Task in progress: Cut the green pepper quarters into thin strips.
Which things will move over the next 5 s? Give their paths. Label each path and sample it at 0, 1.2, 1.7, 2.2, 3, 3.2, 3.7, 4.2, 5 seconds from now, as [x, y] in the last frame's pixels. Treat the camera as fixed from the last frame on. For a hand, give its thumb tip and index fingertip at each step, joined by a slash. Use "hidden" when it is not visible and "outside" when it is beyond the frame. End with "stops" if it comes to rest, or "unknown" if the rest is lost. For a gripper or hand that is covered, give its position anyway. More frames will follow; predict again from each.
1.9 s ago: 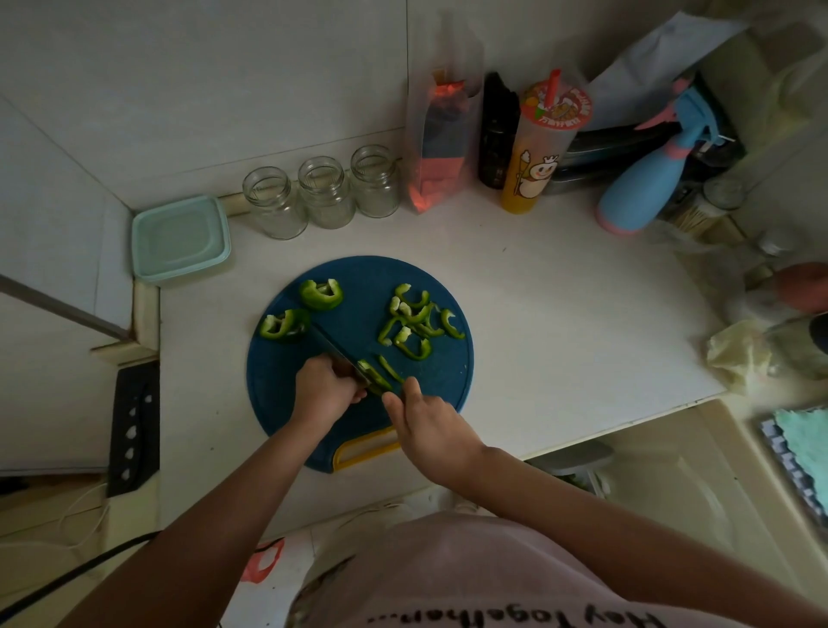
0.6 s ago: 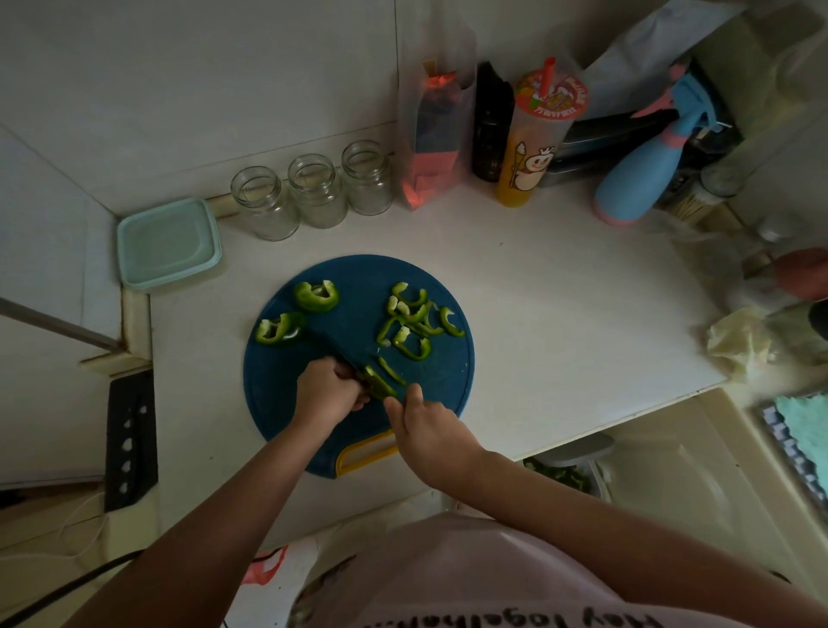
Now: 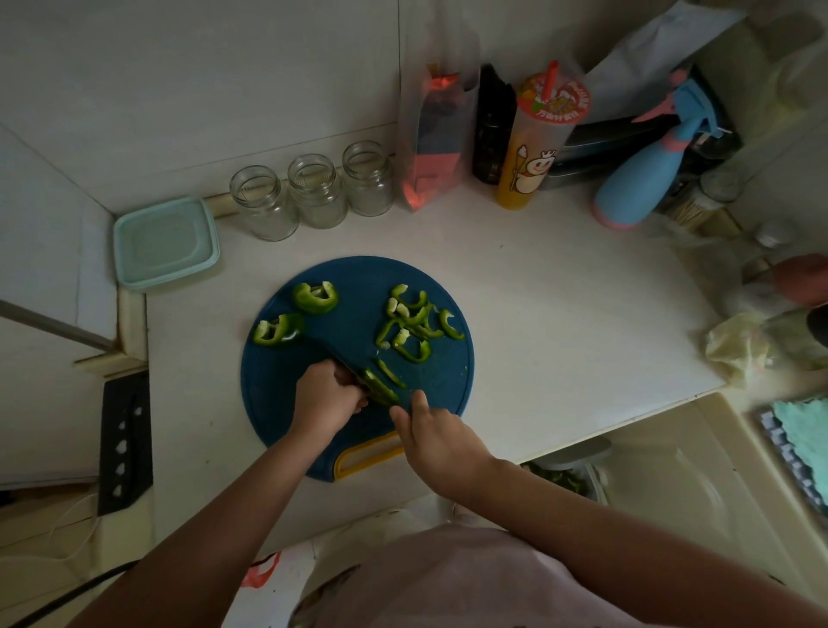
black kitchen knife: [360, 381] [376, 375] [415, 357] [397, 358] [434, 341] [433, 348] [398, 377] [389, 374] [388, 371]
small green pepper piece: [364, 387] [367, 395] [363, 394] [362, 390] [396, 382] [393, 371] [367, 376] [370, 380] [373, 370]
left hand: [358, 390]/[362, 386] [368, 388]/[356, 389] [359, 386]/[353, 390] [361, 383]/[350, 384] [392, 369]/[392, 361] [384, 380]/[377, 370] [396, 390]/[378, 373] [382, 397]/[375, 380] [380, 387]/[374, 381]
right hand: [389, 406]/[407, 417] [409, 395]/[422, 414] [437, 371]/[430, 396] [423, 377]/[431, 408] [459, 365]/[457, 393] [460, 375]/[458, 400] [425, 402]/[435, 430] [418, 402]/[429, 425] [413, 396]/[419, 423]

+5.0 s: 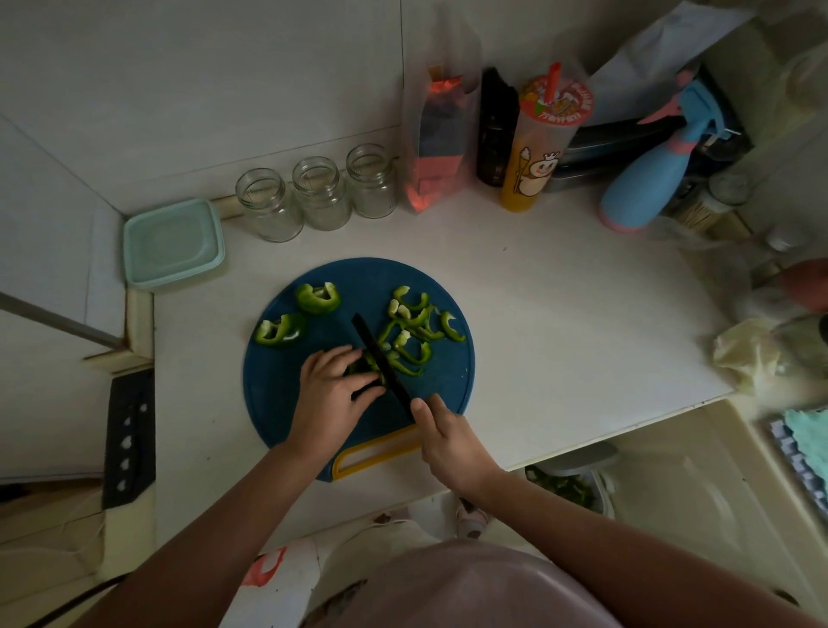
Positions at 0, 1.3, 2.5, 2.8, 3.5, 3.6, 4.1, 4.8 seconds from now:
black kitchen knife: [387, 372] [379, 365] [390, 351] [413, 334] [387, 360] [386, 364] [376, 383] [385, 373]
small green pepper piece: [373, 370] [370, 368] [376, 360] [349, 360] [349, 361] [353, 386] [357, 390] [360, 378]
left hand: [379, 387]/[374, 382] [380, 385]/[376, 384] [378, 384]/[377, 381] [368, 353]/[363, 324] [348, 370]/[327, 350] [355, 389]/[340, 362] [355, 394]/[356, 380] [347, 373]/[339, 372]
right hand: [411, 397]/[417, 424] [400, 389]/[396, 415] [412, 372]/[408, 404] [431, 354]/[423, 384] [412, 382]/[409, 414] [411, 386]/[412, 419] [402, 406]/[414, 437] [410, 394]/[408, 420]

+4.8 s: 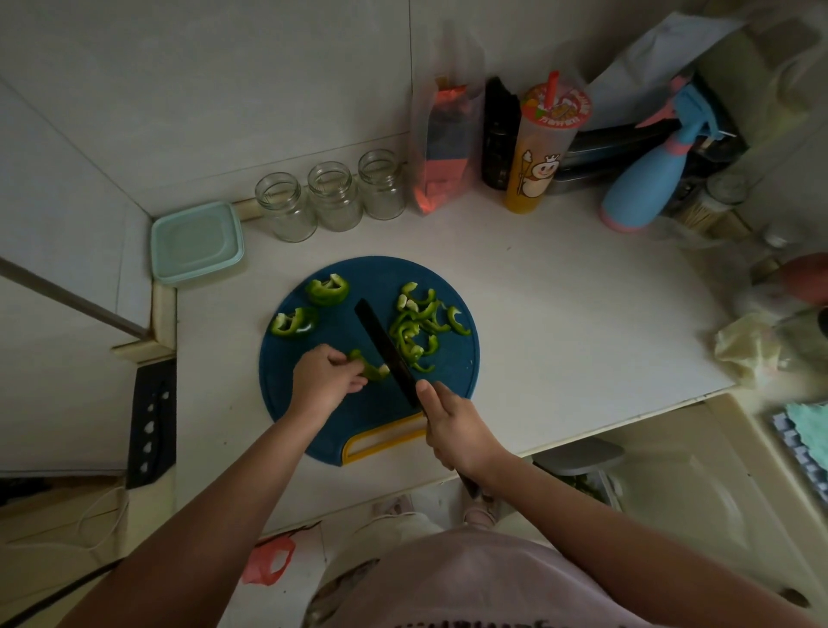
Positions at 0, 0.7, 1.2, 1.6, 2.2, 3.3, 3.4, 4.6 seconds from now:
black kitchen knife: [393, 360] [389, 365] [383, 375] [380, 380] [374, 378] [362, 377] [363, 380] [392, 377]
small green pepper piece: [369, 368] [359, 391] [369, 387] [368, 386] [366, 383] [373, 388] [374, 390] [378, 385]
left hand: [357, 363]/[349, 361] [349, 380]/[346, 376] [371, 388]/[376, 410] [371, 393]/[377, 410] [375, 394]/[376, 408] [362, 396]/[373, 408] [361, 398]/[371, 409] [378, 387]/[372, 394]
right hand: [416, 379]/[415, 406] [412, 386]/[416, 419] [408, 394]/[415, 426] [404, 389]/[409, 423] [396, 396]/[408, 425] [383, 407]/[402, 413] [381, 409]/[403, 410] [416, 396]/[422, 419]

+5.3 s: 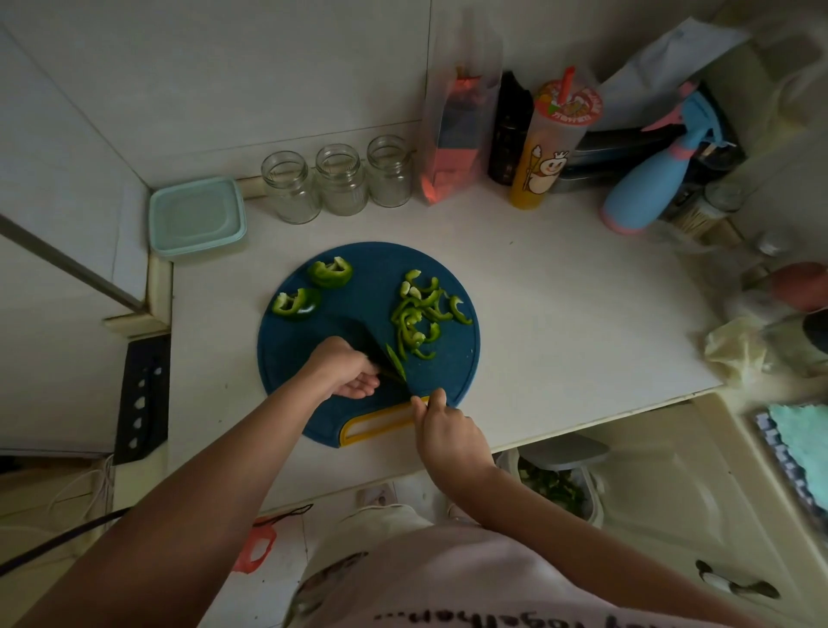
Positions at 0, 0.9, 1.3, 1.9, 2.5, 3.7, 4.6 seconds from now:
black kitchen knife: [386, 363] [371, 353] [412, 355] [377, 356] [383, 352] [381, 354] [435, 302]
small green pepper piece: [384, 370] [382, 367] [386, 372] [384, 375] [385, 377] [385, 383] [392, 304]
left hand: [376, 369]/[374, 379] [373, 364]/[378, 373] [378, 366]/[377, 375] [370, 367]/[377, 375] [368, 364]/[376, 375] [369, 365]/[377, 370] [385, 311]/[388, 310]
right hand: [412, 396]/[427, 406] [397, 378]/[417, 383] [434, 366]/[445, 397] [403, 373]/[415, 392] [404, 367]/[412, 397] [406, 375]/[416, 392] [454, 314]/[453, 354]

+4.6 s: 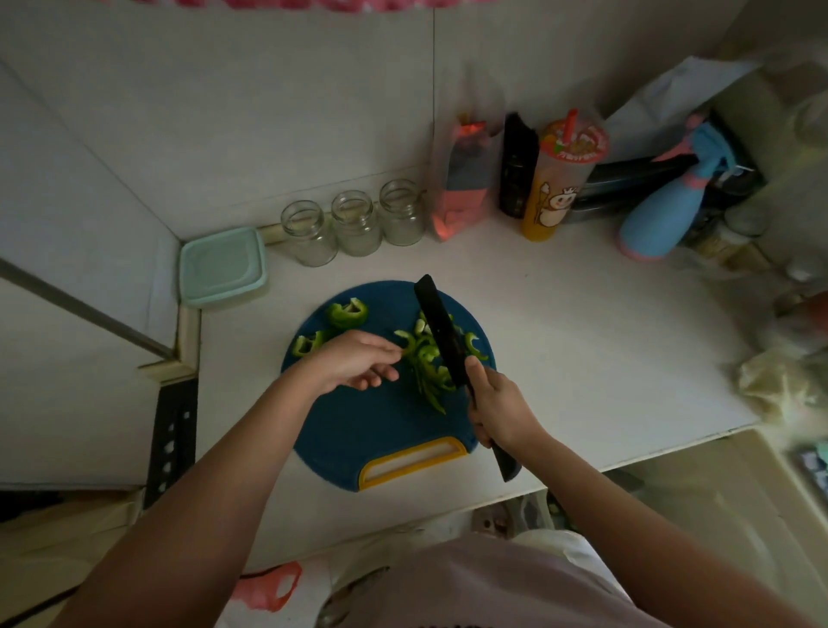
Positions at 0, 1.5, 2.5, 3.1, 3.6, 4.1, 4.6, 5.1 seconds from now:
black kitchen knife: [448, 344] [402, 379] [394, 386] [393, 384] [390, 391] [386, 397] stops
green pepper quarter: [308, 344] [342, 371] [360, 378] [366, 394] [361, 396] [367, 407] [372, 413] [375, 413]
left hand: [399, 354]/[402, 351] [347, 391]/[339, 349] [370, 396]/[362, 369] [357, 386]/[366, 379] [379, 405]/[359, 378] [386, 422]/[365, 388] [395, 425]/[362, 396] [394, 417]/[361, 400]
right hand: [466, 356]/[467, 397] [424, 396]/[427, 429] [420, 409]/[426, 436] [417, 409]/[427, 436] [416, 414]/[426, 440] [412, 426]/[426, 452] [405, 430]/[417, 449] [406, 431]/[421, 443]

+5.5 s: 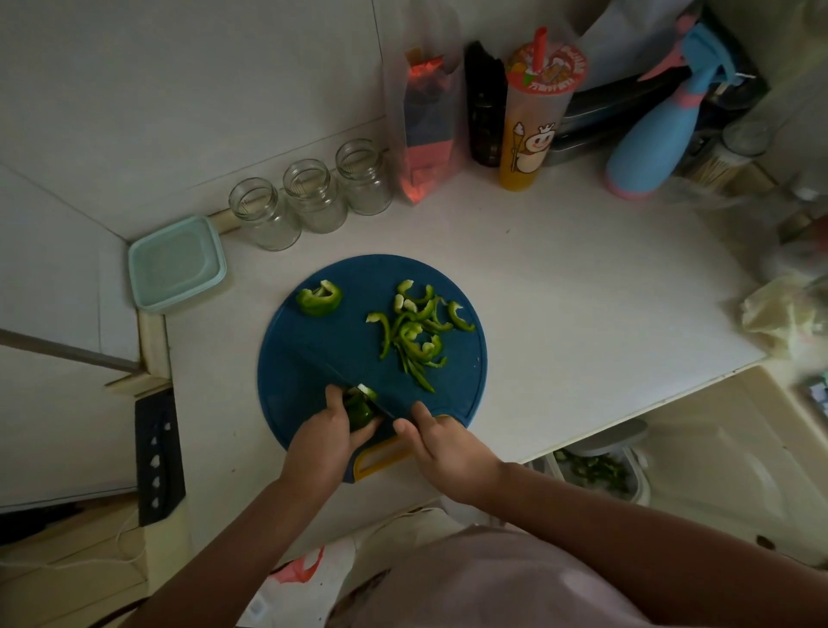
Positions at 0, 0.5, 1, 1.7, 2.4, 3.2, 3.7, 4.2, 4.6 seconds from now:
black kitchen knife: [364, 395] [355, 393] [349, 384] [354, 400] [351, 399] [352, 376] [347, 409] [341, 413] [350, 407]
right hand: [394, 420]/[409, 430] [389, 419]/[405, 425] [380, 402]/[396, 419] [385, 420]/[404, 431] [385, 424]/[403, 425] [375, 384]/[388, 416] [387, 435]/[408, 442] [386, 451]/[404, 440] [387, 435]/[410, 441]

